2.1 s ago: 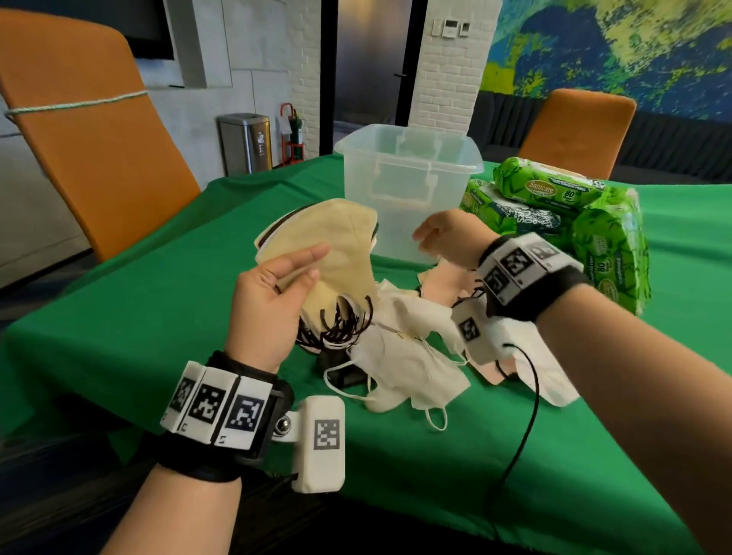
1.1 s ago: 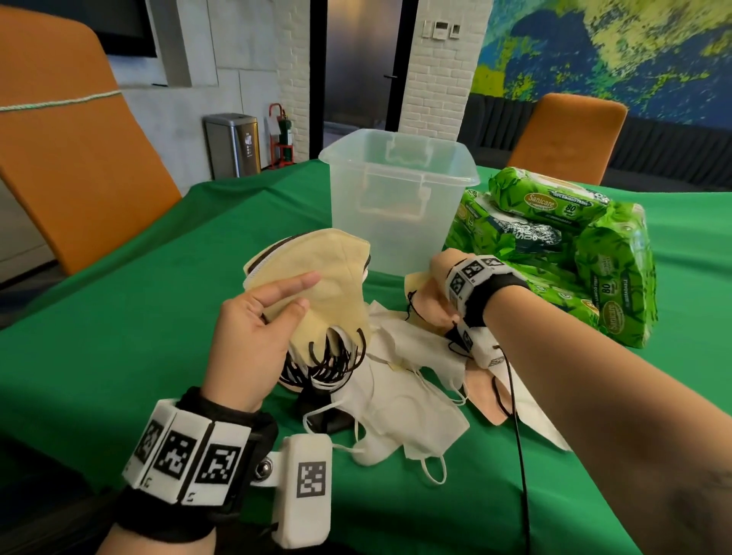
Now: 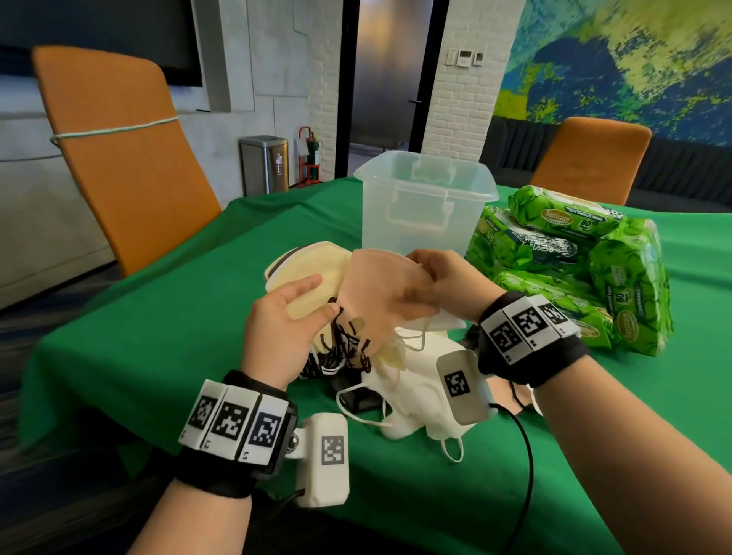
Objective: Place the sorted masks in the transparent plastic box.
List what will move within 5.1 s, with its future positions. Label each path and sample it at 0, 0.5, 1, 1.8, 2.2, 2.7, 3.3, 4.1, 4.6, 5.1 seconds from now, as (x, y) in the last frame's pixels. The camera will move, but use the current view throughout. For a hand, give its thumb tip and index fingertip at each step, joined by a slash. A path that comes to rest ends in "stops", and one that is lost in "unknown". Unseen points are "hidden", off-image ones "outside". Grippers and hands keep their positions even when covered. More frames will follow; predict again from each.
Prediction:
pink mask with black loops: (377, 292) (326, 267) (337, 262) (330, 322) (335, 323) (330, 297) (331, 303) (320, 260) (330, 262) hidden
white folded mask: (432, 320) (341, 316) (344, 322) (361, 271) (360, 273) (430, 218) (360, 265) (339, 311) (343, 317) (341, 302)
left hand: (336, 302)/(322, 272) (356, 285)/(358, 284) (332, 270)/(351, 284) (304, 289)/(319, 274) (320, 296)/(325, 272) (310, 288)/(317, 267) (305, 268)/(330, 272) (311, 289)/(310, 271) (319, 291)/(323, 269) (327, 292)/(325, 262)
right hand: (397, 295)/(397, 279) (356, 276)/(337, 282) (341, 300)/(368, 280) (383, 259)/(391, 241) (395, 263)/(381, 246) (427, 201)/(451, 210) (344, 264)/(365, 265) (351, 302)/(364, 282) (339, 279)/(351, 266) (346, 270)/(362, 254)

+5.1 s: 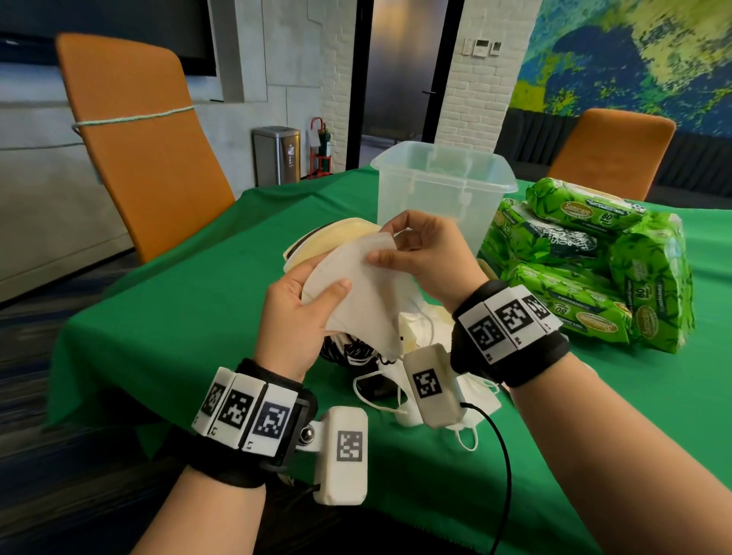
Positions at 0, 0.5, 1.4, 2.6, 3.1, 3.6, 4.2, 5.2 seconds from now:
stack of folded face masks: (337, 266) (338, 265) (340, 286) (348, 297) (349, 303) (349, 302) (373, 323) (365, 310)
pink mask with black loops: hidden hidden (349, 286) (359, 304) (367, 311) (374, 308) (390, 323) (372, 312)
white folded mask: (360, 289) (361, 291) (375, 332) hidden hidden hidden hidden hidden
left hand: (346, 279)/(346, 249) (352, 290)/(342, 243) (341, 274)/(348, 261) (351, 279)/(345, 259) (361, 272)/(345, 275) (371, 286)/(348, 275) (374, 302)/(366, 254) (351, 290)/(342, 260)
right hand: (365, 258)/(383, 242) (356, 268)/(379, 256) (359, 252)/(349, 249) (361, 271)/(371, 258) (364, 290)/(383, 275) (384, 297)/(382, 270) (386, 298)/(365, 268) (362, 286)/(389, 257)

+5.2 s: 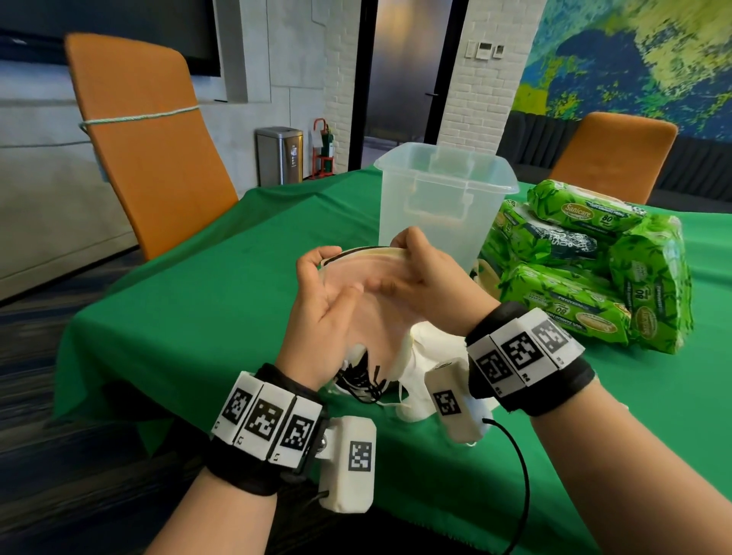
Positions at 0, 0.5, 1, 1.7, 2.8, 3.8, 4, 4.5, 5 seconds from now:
stack of folded face masks: (368, 307) (368, 308) (369, 315) (371, 323) (379, 318) stops
pink mask with black loops: (375, 309) (379, 319) (378, 321) (382, 329) (391, 320) stops
left hand: (354, 286)/(346, 257) (361, 282)/(345, 262) (359, 282)/(344, 236) (357, 296)/(369, 270) (363, 291)/(362, 262) (361, 289)/(352, 273) (364, 289)/(353, 269) (367, 287)/(359, 263) (365, 287)/(362, 255)
right hand: (365, 283)/(392, 255) (366, 282)/(369, 264) (358, 285)/(344, 258) (367, 295)/(374, 277) (376, 280)/(377, 265) (377, 272)/(364, 247) (372, 277)/(370, 254) (374, 281)/(374, 266) (369, 278)/(387, 266)

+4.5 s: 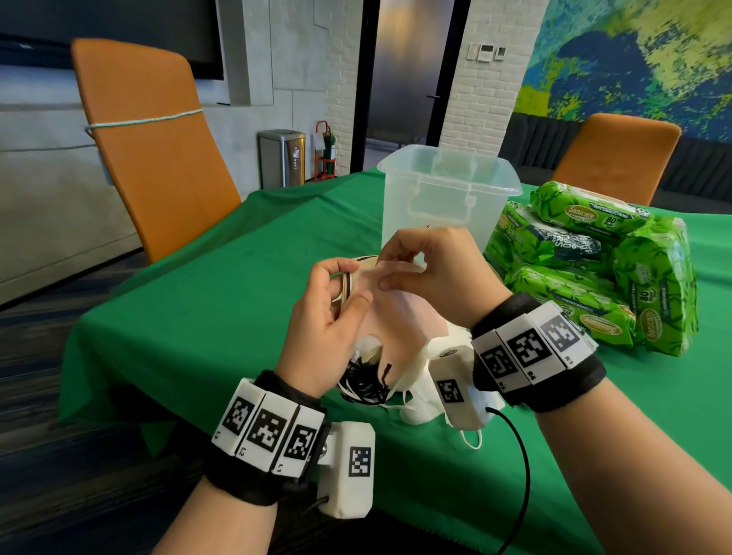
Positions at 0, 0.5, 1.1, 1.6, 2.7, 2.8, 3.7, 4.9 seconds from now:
stack of folded face masks: (383, 318) (383, 318) (366, 314) (359, 296) (368, 296) (363, 287) (377, 296) (380, 308)
pink mask with black loops: (398, 320) (395, 318) (410, 279) (424, 258) (371, 290) (365, 282) (379, 307) (385, 313)
left hand: (372, 289)/(364, 265) (370, 289)/(367, 257) (358, 283)/(356, 257) (333, 277)/(354, 259) (356, 295)/(333, 233) (348, 288)/(310, 219) (358, 285)/(330, 234) (365, 300)/(371, 256)
right hand: (379, 283)/(379, 268) (374, 280)/(392, 268) (439, 231)/(411, 202) (456, 203)/(439, 180) (375, 254)/(395, 226) (383, 257)/(398, 239) (378, 285)/(384, 276) (377, 277)/(396, 267)

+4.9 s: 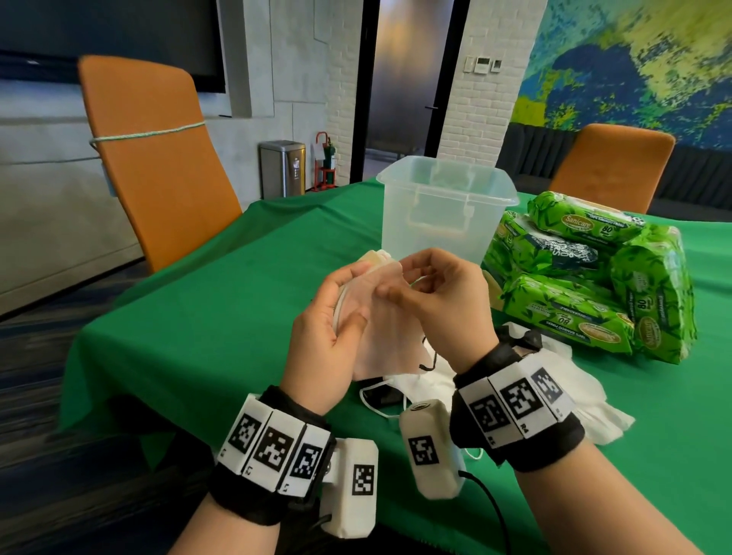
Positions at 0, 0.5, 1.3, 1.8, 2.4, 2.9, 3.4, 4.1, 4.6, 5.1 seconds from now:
stack of folded face masks: (380, 318) (382, 321) (382, 323) (378, 318) (380, 302) (379, 281) (396, 287) (380, 277) (369, 285) (377, 307)
pink mask with black loops: (384, 323) (385, 325) (387, 326) (381, 322) (382, 299) (381, 277) (401, 284) (384, 270) (373, 280) (374, 283)
beige mask with black loops: (493, 288) (493, 288) (493, 288) (493, 288) (493, 288) (493, 288) (493, 288) (475, 285) (466, 283) (438, 334)
left hand: (365, 310)/(370, 267) (363, 316)/(365, 262) (370, 308)/(371, 273) (359, 305)/(371, 271) (368, 306)/(376, 286) (373, 302)/(377, 286) (383, 299)/(397, 271) (367, 286)/(378, 257) (356, 292)/(370, 262) (423, 322)/(398, 294)
right hand: (376, 287)/(395, 278) (374, 284)/(380, 262) (376, 281)/(404, 252) (365, 289)/(388, 248) (381, 311)/(385, 290) (379, 321)/(382, 296) (486, 308)/(487, 290) (466, 298)/(468, 297) (463, 267)/(457, 263) (410, 299)/(391, 264)

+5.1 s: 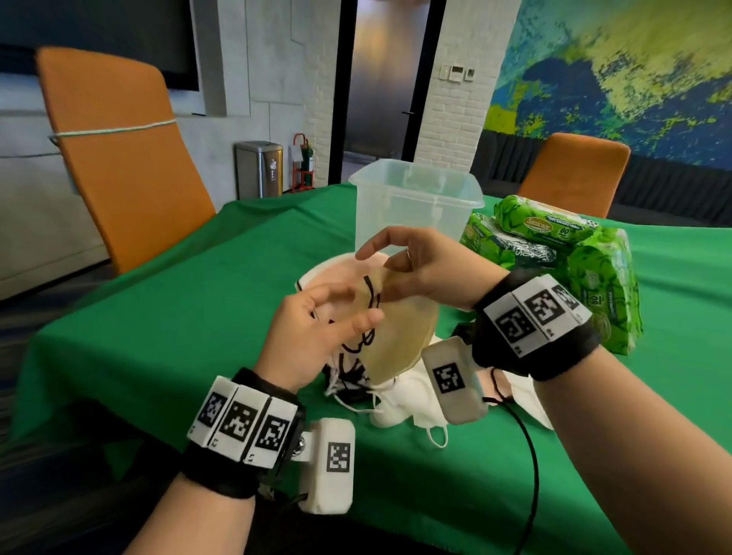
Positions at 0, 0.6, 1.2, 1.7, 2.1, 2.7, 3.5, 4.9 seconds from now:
stack of folded face masks: (343, 303) (321, 297) (352, 311) (364, 320) (363, 320) (357, 320) (350, 299) (342, 323)
pink mask with black loops: (341, 280) (323, 297) (331, 278) hidden hidden hidden hidden hidden
beige mask with black loops: (397, 326) (383, 290) (364, 320) (367, 324) (366, 326) (356, 321) (349, 298) (340, 330)
left hand: (387, 316)/(364, 291) (306, 268)/(341, 278) (360, 309)/(365, 281) (365, 325)/(353, 260) (362, 324)/(353, 262) (353, 319)/(346, 274) (341, 298)/(306, 240) (332, 297)/(325, 241)
right hand: (375, 295)/(358, 262) (399, 265)/(390, 268) (365, 288)/(362, 245) (353, 298)/(348, 262) (349, 297)/(359, 276) (342, 286)/(358, 276) (361, 299)/(368, 271) (365, 345)/(360, 312)

